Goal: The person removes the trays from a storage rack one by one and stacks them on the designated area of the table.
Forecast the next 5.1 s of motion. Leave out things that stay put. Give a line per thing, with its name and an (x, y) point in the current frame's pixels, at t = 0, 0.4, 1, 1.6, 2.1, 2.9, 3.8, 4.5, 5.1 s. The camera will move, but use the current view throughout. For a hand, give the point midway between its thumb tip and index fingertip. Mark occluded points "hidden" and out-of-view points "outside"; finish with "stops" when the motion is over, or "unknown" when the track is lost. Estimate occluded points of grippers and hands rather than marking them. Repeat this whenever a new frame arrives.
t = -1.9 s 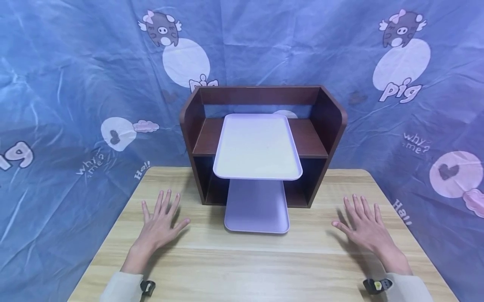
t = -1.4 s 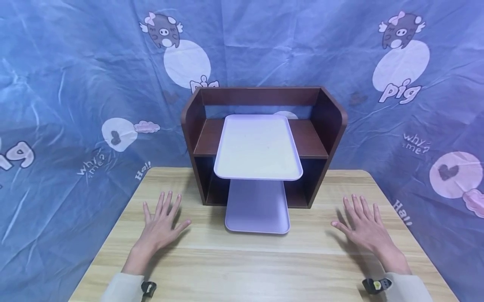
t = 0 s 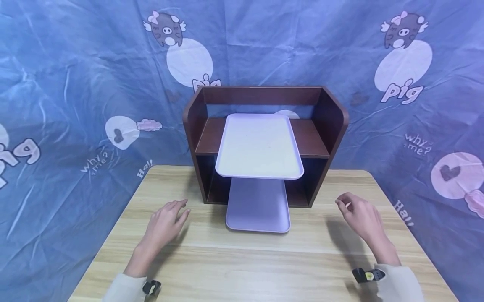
left hand: (190, 207) (195, 211) (217, 224) (237, 231) (252, 239) (255, 234) (252, 224) (248, 220) (245, 219)
right hand: (345, 202) (341, 193) (336, 174) (340, 158) (337, 154) (331, 153) stops

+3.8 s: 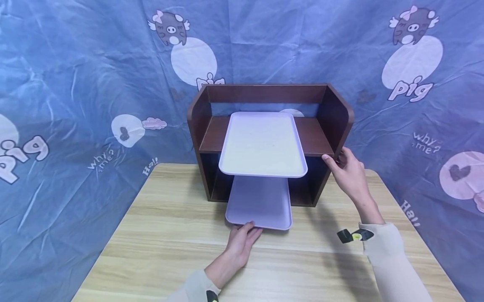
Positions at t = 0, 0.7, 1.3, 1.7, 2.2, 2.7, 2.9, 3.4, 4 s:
left hand: (256, 223) (251, 219) (248, 218) (245, 217) (240, 215) (232, 212) (230, 211) (225, 207) (220, 206)

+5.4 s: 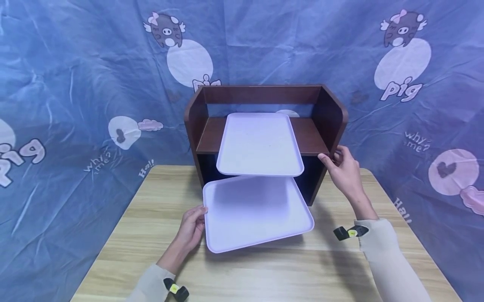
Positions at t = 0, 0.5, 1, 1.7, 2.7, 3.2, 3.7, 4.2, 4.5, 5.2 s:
lavender plastic tray: (257, 211) (259, 215) (259, 222) (259, 231) (261, 238) stops
left hand: (211, 210) (213, 214) (214, 217) (217, 223) (221, 229) (222, 230) (220, 229) stops

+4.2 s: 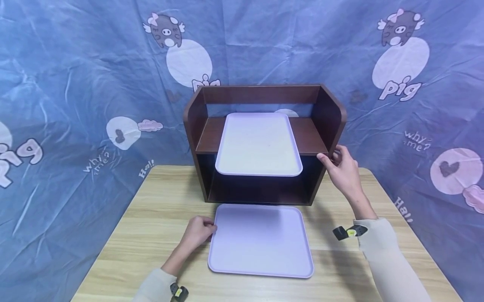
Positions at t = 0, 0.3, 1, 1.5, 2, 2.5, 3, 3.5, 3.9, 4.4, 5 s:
left hand: (219, 230) (219, 231) (217, 228) (215, 220) (221, 208) (230, 195) (239, 184) (244, 174) (248, 169) (257, 168) (259, 168)

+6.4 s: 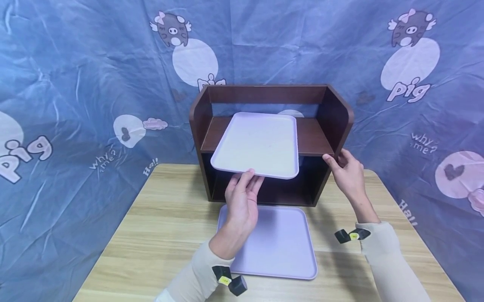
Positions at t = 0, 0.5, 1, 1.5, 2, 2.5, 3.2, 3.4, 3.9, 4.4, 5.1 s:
lavender tray with whitish surface: (259, 143) (265, 146) (272, 150) (271, 149) (269, 151) (269, 151) (272, 155) (272, 156) (269, 167) (266, 177) (265, 190)
left hand: (256, 170) (252, 171) (249, 174) (240, 172) (230, 170) (221, 168) (215, 169) (213, 170) (207, 174) (204, 180) (205, 189)

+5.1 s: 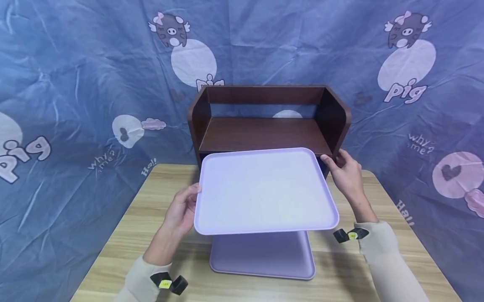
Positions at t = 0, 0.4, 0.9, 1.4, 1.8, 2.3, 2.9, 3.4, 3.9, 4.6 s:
lavender tray with whitish surface: (263, 190) (262, 197) (262, 204) (261, 211) (261, 216) (258, 222) (259, 228) (260, 233) (261, 237) (261, 238)
left hand: (204, 189) (204, 194) (207, 200) (208, 207) (209, 212) (211, 218) (214, 223) (217, 227) (220, 230) (219, 230)

